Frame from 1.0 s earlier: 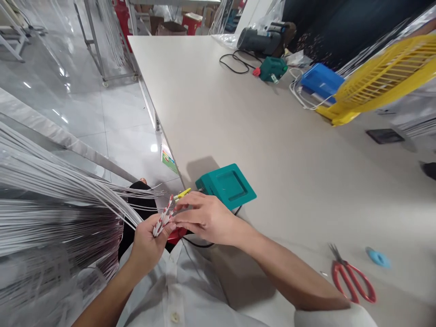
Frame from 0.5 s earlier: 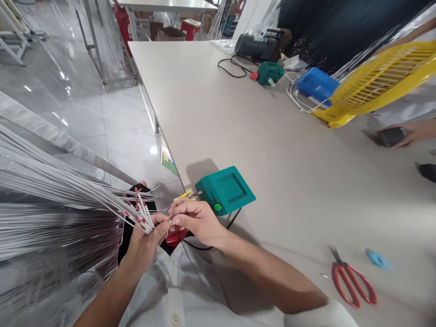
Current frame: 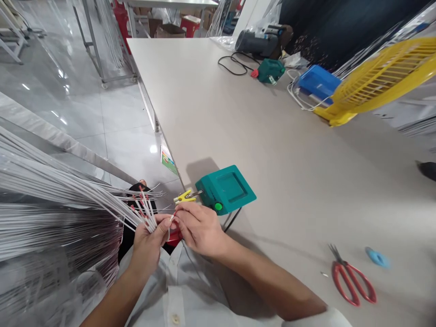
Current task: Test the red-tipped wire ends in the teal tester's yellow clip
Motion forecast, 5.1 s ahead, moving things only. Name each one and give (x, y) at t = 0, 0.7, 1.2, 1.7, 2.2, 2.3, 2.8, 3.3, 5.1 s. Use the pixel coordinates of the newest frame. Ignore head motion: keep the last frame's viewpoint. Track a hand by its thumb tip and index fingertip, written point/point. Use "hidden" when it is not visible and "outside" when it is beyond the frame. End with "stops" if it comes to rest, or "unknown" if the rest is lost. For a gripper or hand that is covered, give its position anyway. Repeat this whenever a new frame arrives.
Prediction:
bundle of red-tipped white wires: (148, 217) (158, 220) (152, 213) (153, 212) (155, 216) (156, 217) (157, 216) (151, 205) hidden
left hand: (170, 218)/(172, 220) (179, 222)/(179, 224) (169, 212)/(163, 197) (174, 211)/(167, 195) (174, 214)/(167, 200) (176, 217)/(169, 201) (176, 214)/(170, 201) (173, 207)/(168, 193) unknown
right hand: (180, 221)/(173, 218) (179, 218)/(177, 221) (189, 212)/(183, 203) (184, 206)/(182, 198) (183, 201)/(182, 206) (180, 204)/(181, 205) (187, 204)/(188, 208) (191, 202)/(190, 195) (197, 203)/(195, 207)

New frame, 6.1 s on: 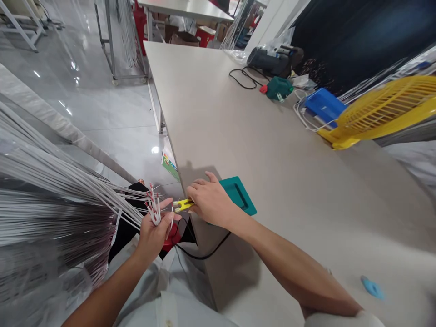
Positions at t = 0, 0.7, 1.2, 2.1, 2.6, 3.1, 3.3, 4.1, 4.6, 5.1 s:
bundle of red-tipped white wires: (154, 210) (157, 212) (140, 216) (142, 212) (147, 215) (148, 216) (153, 219) (151, 222) (153, 220) (144, 218)
left hand: (173, 211)/(170, 199) (173, 214)/(170, 202) (165, 218)/(162, 217) (163, 217)/(163, 215) (167, 216)/(171, 215) (170, 217)/(172, 215) (174, 220)/(174, 219) (173, 224)/(174, 225) (173, 230)/(168, 239) (168, 221)/(166, 224)
right hand: (189, 207)/(192, 200) (187, 212)/(187, 193) (182, 220)/(173, 212) (174, 231)/(168, 222) (181, 216)/(178, 224) (178, 220)/(170, 220) (180, 217)/(176, 217) (181, 221)/(176, 215) (181, 231)/(176, 232) (185, 221)/(180, 218)

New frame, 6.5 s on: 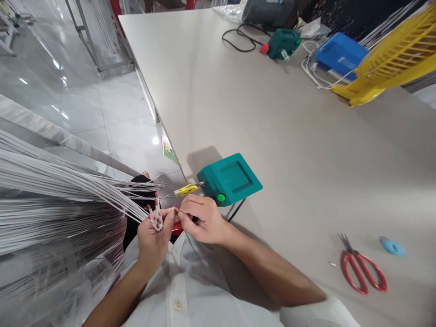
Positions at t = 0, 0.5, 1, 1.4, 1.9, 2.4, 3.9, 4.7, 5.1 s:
bundle of red-tipped white wires: (156, 217) (152, 216) (147, 217) (151, 209) (151, 202) (161, 199) (154, 202) (152, 205) (141, 216)
left hand: (173, 212)/(175, 211) (174, 212)/(175, 212) (170, 212)/(171, 213) (171, 207)/(170, 205) (172, 200)/(168, 187) (179, 201)/(172, 188) (173, 201)/(169, 186) (170, 202)/(164, 192) (167, 216)/(168, 220)
right hand: (181, 214)/(183, 222) (175, 208)/(171, 206) (178, 209)/(173, 207) (186, 209)/(185, 210) (195, 186)/(188, 184) (196, 184)/(196, 190) (192, 190)/(191, 183) (189, 200)/(180, 175) (171, 218)/(166, 214)

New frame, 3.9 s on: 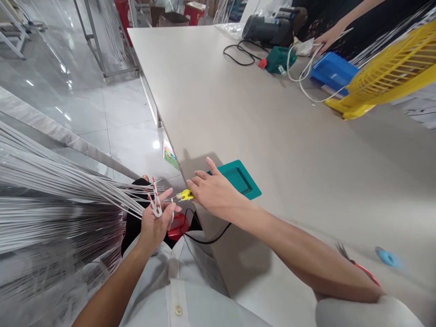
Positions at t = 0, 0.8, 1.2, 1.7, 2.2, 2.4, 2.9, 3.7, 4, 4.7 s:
bundle of red-tipped white wires: (156, 204) (154, 207) (144, 217) (140, 217) (165, 217) (157, 218) (134, 213) (161, 217) (151, 219) (149, 219)
left hand: (175, 204)/(171, 189) (172, 205)/(165, 196) (169, 218)/(169, 223) (164, 221)/(165, 219) (181, 227)/(179, 224) (175, 223)/(178, 225) (151, 209)/(158, 205) (173, 217)/(176, 223) (170, 216)/(174, 225) (171, 217)/(175, 220)
right hand: (193, 194)/(192, 187) (190, 204)/(182, 179) (173, 220)/(168, 217) (174, 241)/(170, 237) (172, 217)/(170, 221) (172, 216)/(177, 223) (173, 214)/(174, 220) (174, 220)/(171, 213) (174, 214)/(173, 220) (179, 213)/(174, 217)

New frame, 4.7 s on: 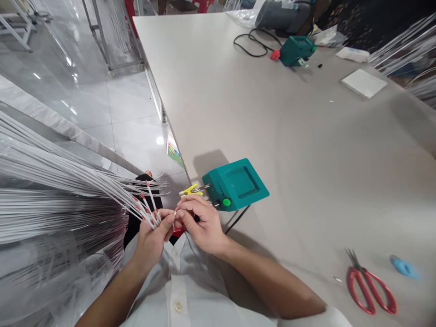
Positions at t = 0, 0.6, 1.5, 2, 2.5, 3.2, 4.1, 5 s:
bundle of red-tipped white wires: (151, 216) (156, 216) (152, 215) (149, 215) (160, 216) (154, 207) (159, 215) (158, 203)
left hand: (174, 215)/(177, 218) (179, 216)/(180, 215) (175, 214)/(176, 216) (173, 213)/(175, 215) (179, 216)/(179, 220) (173, 206)/(172, 193) (183, 209)/(180, 195) (177, 202)/(173, 187)
right hand: (182, 211)/(177, 215) (182, 209)/(180, 213) (181, 206)/(180, 213) (189, 205)/(185, 205) (181, 211)/(179, 216) (203, 191)/(195, 187) (179, 204)/(184, 205) (198, 190)/(197, 194)

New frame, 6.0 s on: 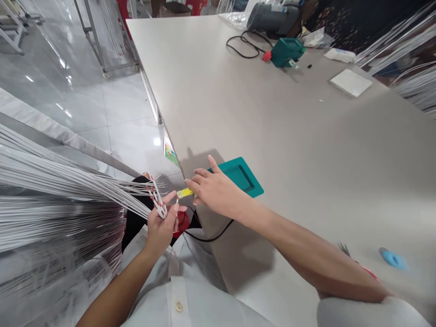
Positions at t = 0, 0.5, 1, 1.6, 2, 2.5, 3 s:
bundle of red-tipped white wires: (159, 205) (153, 211) (158, 217) (155, 217) (160, 216) (153, 218) (153, 219)
left hand: (178, 205)/(174, 192) (173, 208)/(170, 194) (176, 214)/(174, 202) (175, 212)/(171, 202) (178, 214)/(174, 198) (173, 213)/(168, 196) (173, 214)/(169, 198)
right hand: (194, 199)/(190, 184) (184, 204)/(182, 186) (187, 205)/(192, 209) (172, 209)/(179, 212) (178, 214)/(184, 215) (180, 204)/(173, 202) (176, 203)/(178, 204)

